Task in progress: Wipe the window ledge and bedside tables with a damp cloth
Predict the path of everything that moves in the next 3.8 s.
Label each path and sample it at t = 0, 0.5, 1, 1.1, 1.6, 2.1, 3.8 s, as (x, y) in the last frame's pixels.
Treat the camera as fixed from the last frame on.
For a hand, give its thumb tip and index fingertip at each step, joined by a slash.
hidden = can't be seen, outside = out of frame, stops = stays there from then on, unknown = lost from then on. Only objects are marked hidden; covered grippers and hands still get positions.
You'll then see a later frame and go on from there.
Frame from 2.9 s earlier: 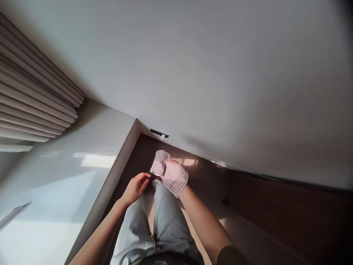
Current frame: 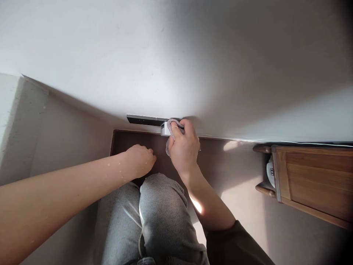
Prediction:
pink cleaning cloth: (172, 135) (160, 128) (140, 143) (146, 148) (157, 149) (186, 147) (140, 181)
right hand: (174, 130)/(167, 123) (141, 122)/(135, 119) (145, 139)/(136, 133) (154, 144)/(151, 136) (171, 155)/(167, 138) (194, 139)/(191, 136) (146, 220)/(116, 176)

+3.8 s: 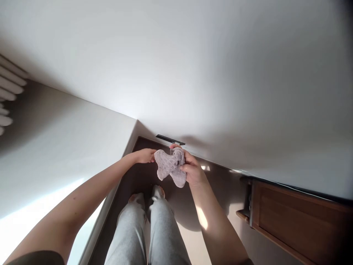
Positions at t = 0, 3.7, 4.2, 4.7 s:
pink cleaning cloth: (170, 166) (52, 91) outside outside
beige pleated curtain: (10, 88) hidden outside (1, 7)
right hand: (179, 169)/(173, 159) (17, 75)/(34, 62) outside outside

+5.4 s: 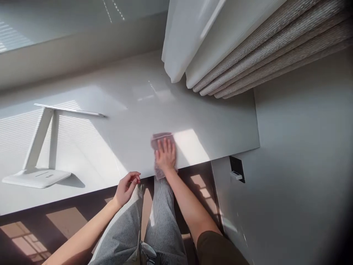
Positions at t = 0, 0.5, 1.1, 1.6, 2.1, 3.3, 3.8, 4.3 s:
pink cleaning cloth: (163, 152) (173, 107) (142, 137) (200, 159) (204, 156) hidden (248, 121) (240, 129)
white desk lamp: (39, 141) (25, 147) (4, 155) (303, 78) (325, 86) (292, 131) (325, 94) hidden
right hand: (157, 152)/(159, 141) (166, 98)/(173, 89) (139, 138)/(134, 129) (195, 147)/(196, 136) (195, 150)/(193, 139) unknown

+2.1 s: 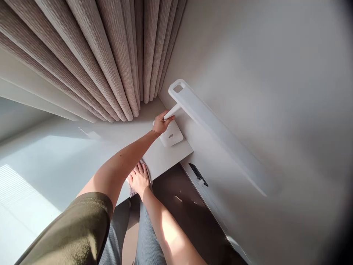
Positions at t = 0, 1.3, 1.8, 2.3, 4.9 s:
pink cleaning cloth: (139, 179) hidden (169, 137) (165, 145) (168, 146)
white desk lamp: (173, 112) (179, 143) (180, 115) hidden (181, 115)
left hand: (175, 116)/(172, 118) (177, 137)/(177, 139) (176, 127)/(173, 128) unknown

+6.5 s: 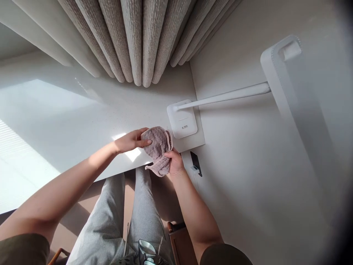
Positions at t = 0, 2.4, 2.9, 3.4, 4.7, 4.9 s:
pink cleaning cloth: (158, 149) (37, 111) outside outside (18, 185) outside
left hand: (154, 137)/(156, 133) (25, 155)/(27, 145) outside outside outside outside
right hand: (164, 151)/(160, 144) (31, 111)/(25, 104) outside outside (7, 190)/(8, 178) outside

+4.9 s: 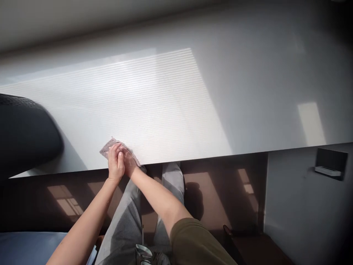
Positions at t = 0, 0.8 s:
pink cleaning cloth: (118, 153) (107, 152)
left hand: (120, 152)/(121, 144) (80, 147)/(85, 139)
right hand: (116, 162)/(108, 155) (94, 151)/(87, 146)

